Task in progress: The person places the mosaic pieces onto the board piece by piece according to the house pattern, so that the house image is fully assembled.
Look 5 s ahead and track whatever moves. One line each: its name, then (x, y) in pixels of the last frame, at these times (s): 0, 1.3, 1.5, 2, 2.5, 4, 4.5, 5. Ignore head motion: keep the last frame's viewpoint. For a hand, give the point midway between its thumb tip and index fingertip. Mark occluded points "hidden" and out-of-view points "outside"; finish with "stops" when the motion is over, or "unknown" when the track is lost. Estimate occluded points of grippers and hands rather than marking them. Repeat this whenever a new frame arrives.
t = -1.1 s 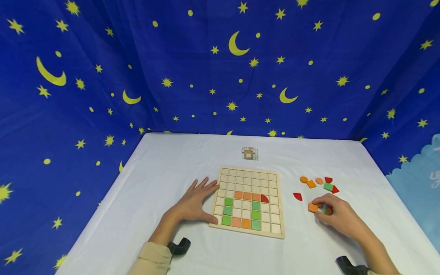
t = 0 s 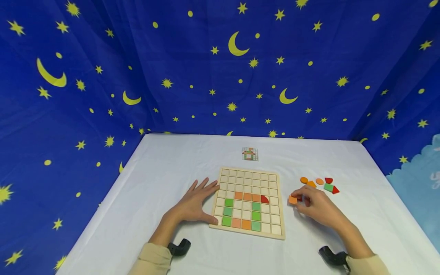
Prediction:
orange square tile: (293, 200) (273, 198) (271, 198) (264, 200) (256, 198) (241, 193) (236, 193) (233, 195)
right hand: (293, 202) (273, 199) (271, 200) (264, 202) (256, 200) (240, 193) (235, 195) (232, 197)

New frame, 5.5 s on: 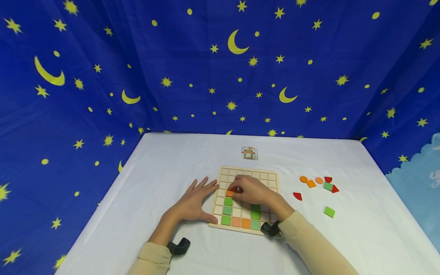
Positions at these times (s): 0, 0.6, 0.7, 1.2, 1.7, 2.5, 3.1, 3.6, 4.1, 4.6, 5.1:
red quarter-circle tile: (298, 196) (298, 196) (298, 196) (298, 196) (298, 196) (298, 196) (298, 196) (295, 195) (292, 197) (292, 197) (288, 196)
right hand: (228, 195) (230, 195) (232, 195) (243, 196) (259, 192) (284, 193) (300, 195) (294, 195) (292, 196) (291, 198) (288, 197)

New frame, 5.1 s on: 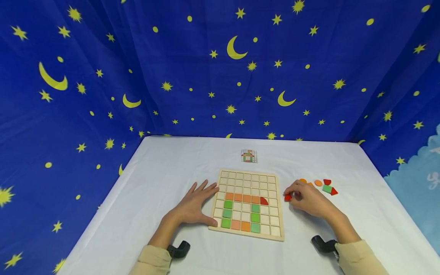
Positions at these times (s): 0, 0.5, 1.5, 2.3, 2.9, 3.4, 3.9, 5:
red quarter-circle tile: (287, 198) (277, 194) (258, 192) (246, 193) (236, 194) (229, 194) (223, 195) (221, 196)
right hand: (287, 199) (275, 195) (257, 192) (244, 194) (234, 194) (227, 195) (221, 197) (222, 196)

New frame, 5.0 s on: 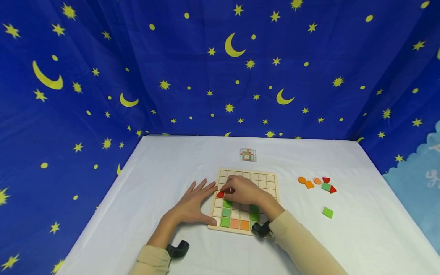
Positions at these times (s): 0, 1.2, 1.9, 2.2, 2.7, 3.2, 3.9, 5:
right hand: (221, 195) (246, 191) (263, 187) (269, 188) (274, 188) (280, 187) (295, 185) (325, 189)

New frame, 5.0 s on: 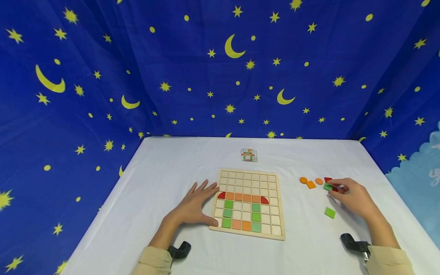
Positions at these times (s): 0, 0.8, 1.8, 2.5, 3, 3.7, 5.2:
mint green square tile: (328, 187) (327, 188) (315, 186) (302, 186) (290, 186) (279, 186) (258, 185)
right hand: (327, 189) (326, 189) (313, 186) (299, 186) (288, 186) (276, 186) (257, 185)

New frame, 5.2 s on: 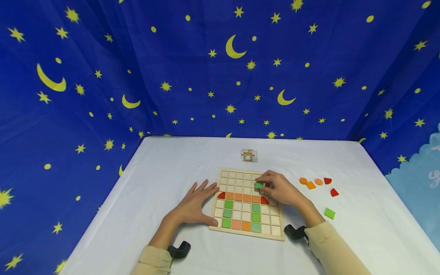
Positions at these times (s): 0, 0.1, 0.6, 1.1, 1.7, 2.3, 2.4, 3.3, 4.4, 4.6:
mint green square tile: (258, 186) (257, 186) (252, 186) (247, 189) stops
right hand: (257, 185) (255, 185) (249, 186) (245, 189) (245, 189) (252, 188) (255, 188) (290, 195) (318, 211) (323, 213)

